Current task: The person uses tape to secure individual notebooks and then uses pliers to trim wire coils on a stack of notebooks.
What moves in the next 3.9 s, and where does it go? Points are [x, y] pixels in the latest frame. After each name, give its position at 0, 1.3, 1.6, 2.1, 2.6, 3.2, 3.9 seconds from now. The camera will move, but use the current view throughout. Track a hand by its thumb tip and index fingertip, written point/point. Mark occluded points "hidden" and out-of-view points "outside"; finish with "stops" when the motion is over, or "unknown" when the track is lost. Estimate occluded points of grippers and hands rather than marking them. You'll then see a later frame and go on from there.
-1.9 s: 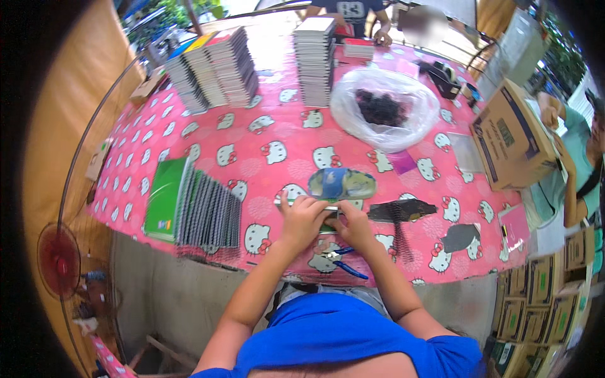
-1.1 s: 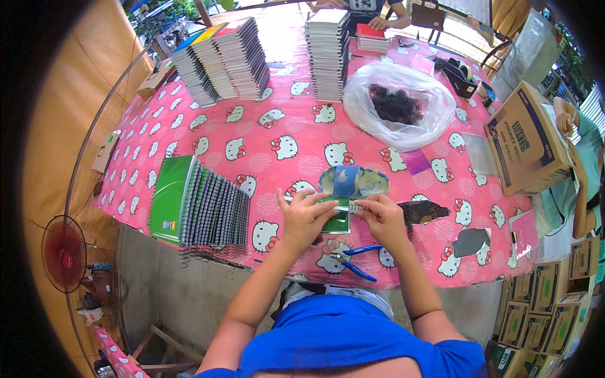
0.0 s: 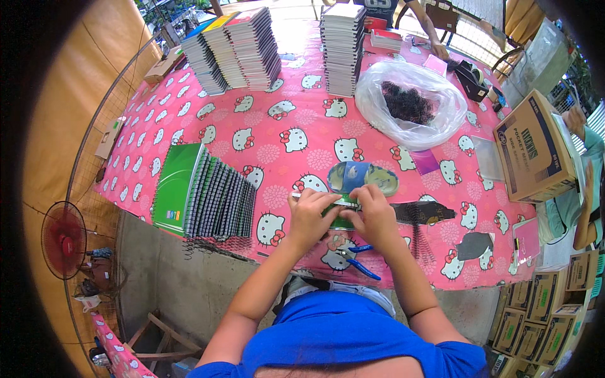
blue-handled pliers: [357, 259] [357, 259] [357, 259] [357, 259] [350, 235] [355, 264] [360, 263]
green notebook: [331, 204] [341, 202] [335, 206] [338, 195] [337, 190] [182, 258] [180, 184]
black spiral coil: [380, 208] [362, 204] [344, 198] [343, 188] [344, 180] [181, 257] [197, 188]
left hand: [338, 208]/[337, 197] [338, 201]/[331, 186] [315, 198]/[314, 185] [325, 198]/[321, 188] [327, 209]/[324, 206] [103, 254]/[107, 225] [318, 254]/[331, 226]
right hand: [350, 203]/[356, 200] [386, 191]/[382, 178] [368, 188]/[368, 175] [364, 259]/[364, 239] [351, 244]/[360, 217] [362, 267]/[365, 248] [414, 224]/[418, 216]

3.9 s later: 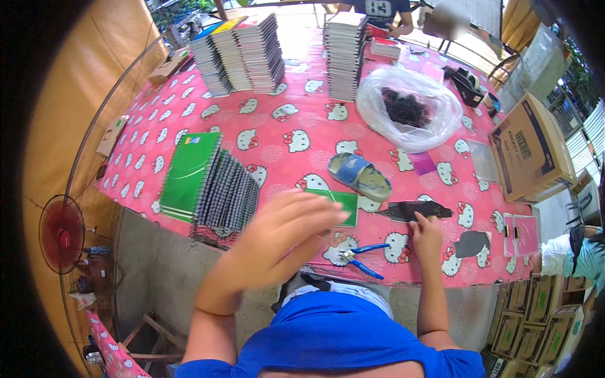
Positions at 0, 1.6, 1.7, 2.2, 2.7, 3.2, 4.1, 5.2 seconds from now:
blue slide sandal: [359, 176] [359, 176] [359, 176] [359, 176] [393, 199] [371, 180] [364, 181] [363, 180]
blue-handled pliers: [360, 258] [360, 258] [360, 258] [360, 258] [360, 258] [360, 258] [360, 258] [351, 233]
green notebook: [337, 206] [335, 206] [334, 206] [331, 209] [339, 208] [346, 207] [335, 207] [339, 194]
black spiral coil: hidden [383, 209] [383, 209] [369, 213] [375, 217] [360, 201] [343, 202] [346, 189]
left hand: [324, 239]/[338, 212] [345, 213]/[341, 201] [345, 213]/[341, 201] [345, 216]/[340, 206] [349, 213]/[342, 202] [335, 205]/[331, 193] [321, 203]/[319, 188] [325, 218]/[324, 212]
right hand: [413, 224]/[417, 216] [356, 210]/[361, 202] [356, 209]/[362, 202] [365, 194]/[372, 192] [382, 200]/[383, 184] [381, 195]/[375, 178] [369, 193]/[358, 176] [353, 247]/[359, 215]

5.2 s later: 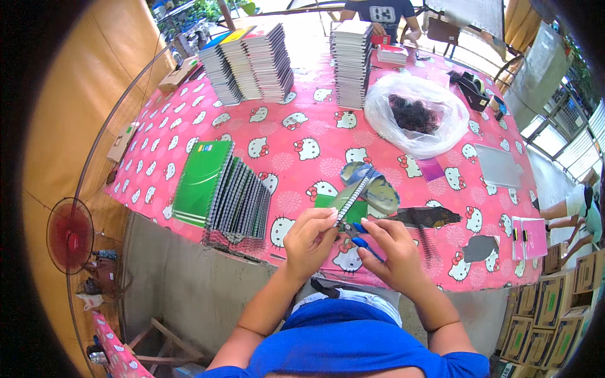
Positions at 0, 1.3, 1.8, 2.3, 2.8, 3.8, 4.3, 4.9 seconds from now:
blue-handled pliers: [359, 238] hidden [369, 261] stops
green notebook: [347, 200] [200, 188] [192, 187] stops
green notebook: [333, 206] [333, 206] [333, 206] [347, 214] [342, 210] stops
black spiral coil: [354, 196] [182, 174] [178, 181] hidden hidden hidden hidden hidden
black spiral coil: hidden hidden hidden hidden [402, 217] [389, 216] [391, 217] [395, 220]
left hand: [334, 224]/[333, 218] [161, 209]/[176, 191] [132, 254]/[128, 230] [314, 212]/[300, 186] [357, 217]/[354, 213] [357, 216]/[355, 211] [354, 217]/[351, 209] [353, 218]/[351, 210]
right hand: [362, 252]/[367, 220] [222, 144]/[227, 137] [301, 186]/[314, 167] [365, 220]/[376, 216] [395, 222]/[406, 215] [373, 219]/[372, 211] [364, 217]/[369, 210] [360, 211]/[365, 211]

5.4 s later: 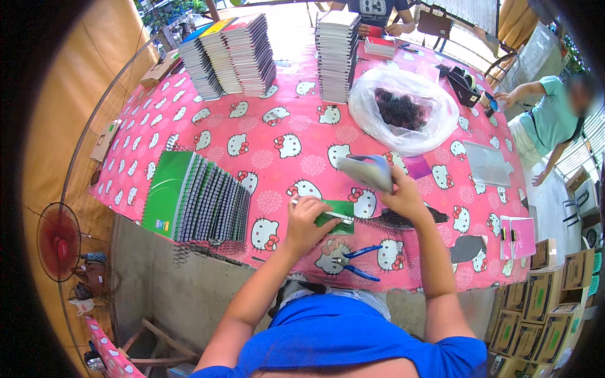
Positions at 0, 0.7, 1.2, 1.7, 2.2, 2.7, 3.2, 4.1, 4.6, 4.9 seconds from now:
blue slide sandal: [367, 173] [370, 193] [336, 187] [342, 175] [350, 176] stops
blue-handled pliers: [354, 262] [354, 262] [354, 262] [354, 262] [354, 262] [350, 260] [322, 229] [347, 257] [353, 263] [353, 263]
green notebook: [326, 213] [328, 215] [326, 214] [325, 215] [314, 218] [317, 194] [305, 187] [299, 226] [166, 189] [177, 188]
black spiral coil: [371, 222] [343, 211] [331, 212] [328, 205] [315, 205] [323, 189] [309, 184] [305, 222] [193, 198] [199, 198]
left hand: [336, 221]/[330, 210] [326, 211]/[319, 196] [304, 203]/[302, 192] [300, 204]/[302, 193] [307, 206]/[307, 194] [306, 209]/[299, 200] [296, 212]/[292, 207] [292, 233]/[285, 224] [126, 229]/[135, 197] [135, 214]/[154, 195]
right hand: [379, 201]/[378, 182] [371, 197]/[366, 183] [353, 198]/[346, 179] [357, 189]/[362, 170] [317, 211]/[323, 198] [349, 272]/[348, 252] [315, 238]/[324, 212] [334, 259]/[332, 234] [183, 162]/[195, 136] [183, 162]/[188, 142]

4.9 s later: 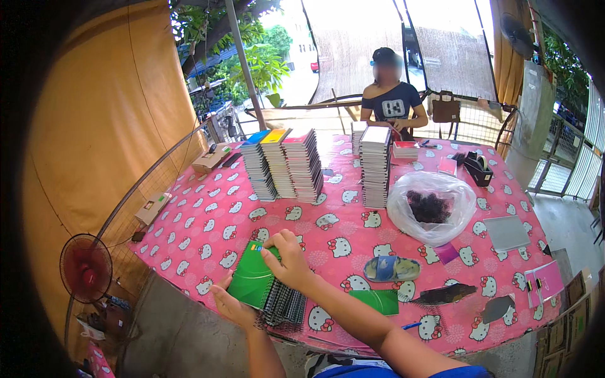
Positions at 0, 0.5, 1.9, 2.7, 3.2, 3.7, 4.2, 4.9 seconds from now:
green notebook: [375, 301] [375, 301] [363, 291] [364, 293] [364, 294] [365, 295] [372, 294] [372, 299]
black spiral coil: hidden hidden [425, 294] [402, 293] [402, 296] [404, 296] [406, 299] [385, 298]
left hand: [209, 287]/[225, 276] [360, 303]/[360, 292] [370, 296]/[375, 291] [380, 296]/[378, 292] [377, 297]/[374, 291] [375, 299]/[372, 294] [380, 299]/[376, 291] [369, 298]/[364, 287]
right hand: [261, 255]/[265, 240] [408, 311]/[411, 302] [426, 290]/[425, 283] [397, 295]/[395, 288] [387, 297]/[390, 288] [383, 296]/[388, 291] [404, 277]/[402, 268] [404, 286]/[400, 275]

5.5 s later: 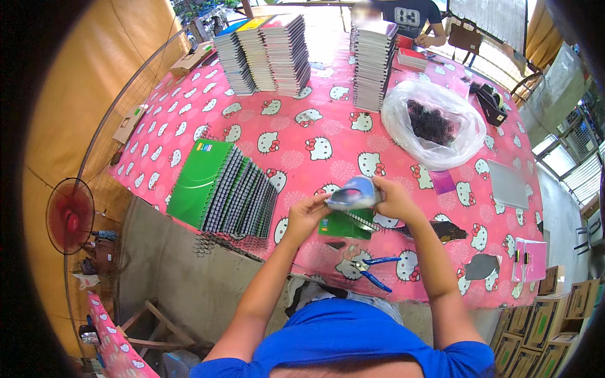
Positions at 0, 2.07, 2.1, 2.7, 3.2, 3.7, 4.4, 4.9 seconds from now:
blue slide sandal: [355, 195] [388, 176] stops
blue-handled pliers: [373, 270] [337, 249] [334, 252] [365, 266] stops
green notebook: [348, 218] [319, 190] [314, 187] [199, 177] [191, 176] stops
green notebook: [342, 231] [342, 231] [342, 231] [340, 219] [340, 231] [337, 223] [346, 216] [346, 216]
black spiral coil: [357, 218] [337, 184] [331, 182] [184, 163] [176, 174] hidden hidden hidden
left hand: [328, 208]/[329, 196] [298, 221]/[295, 221] [282, 221]/[275, 225] [163, 188]/[155, 191] [329, 230]/[329, 205] [340, 228]/[343, 215] [360, 225]/[361, 216] [361, 226]/[362, 217]
right hand: [378, 200]/[378, 185] [353, 247]/[338, 247] [350, 253]/[339, 246] [355, 227]/[354, 204] [353, 241]/[357, 223] [351, 233]/[356, 224] [387, 230]/[386, 221] [378, 226]/[380, 218]

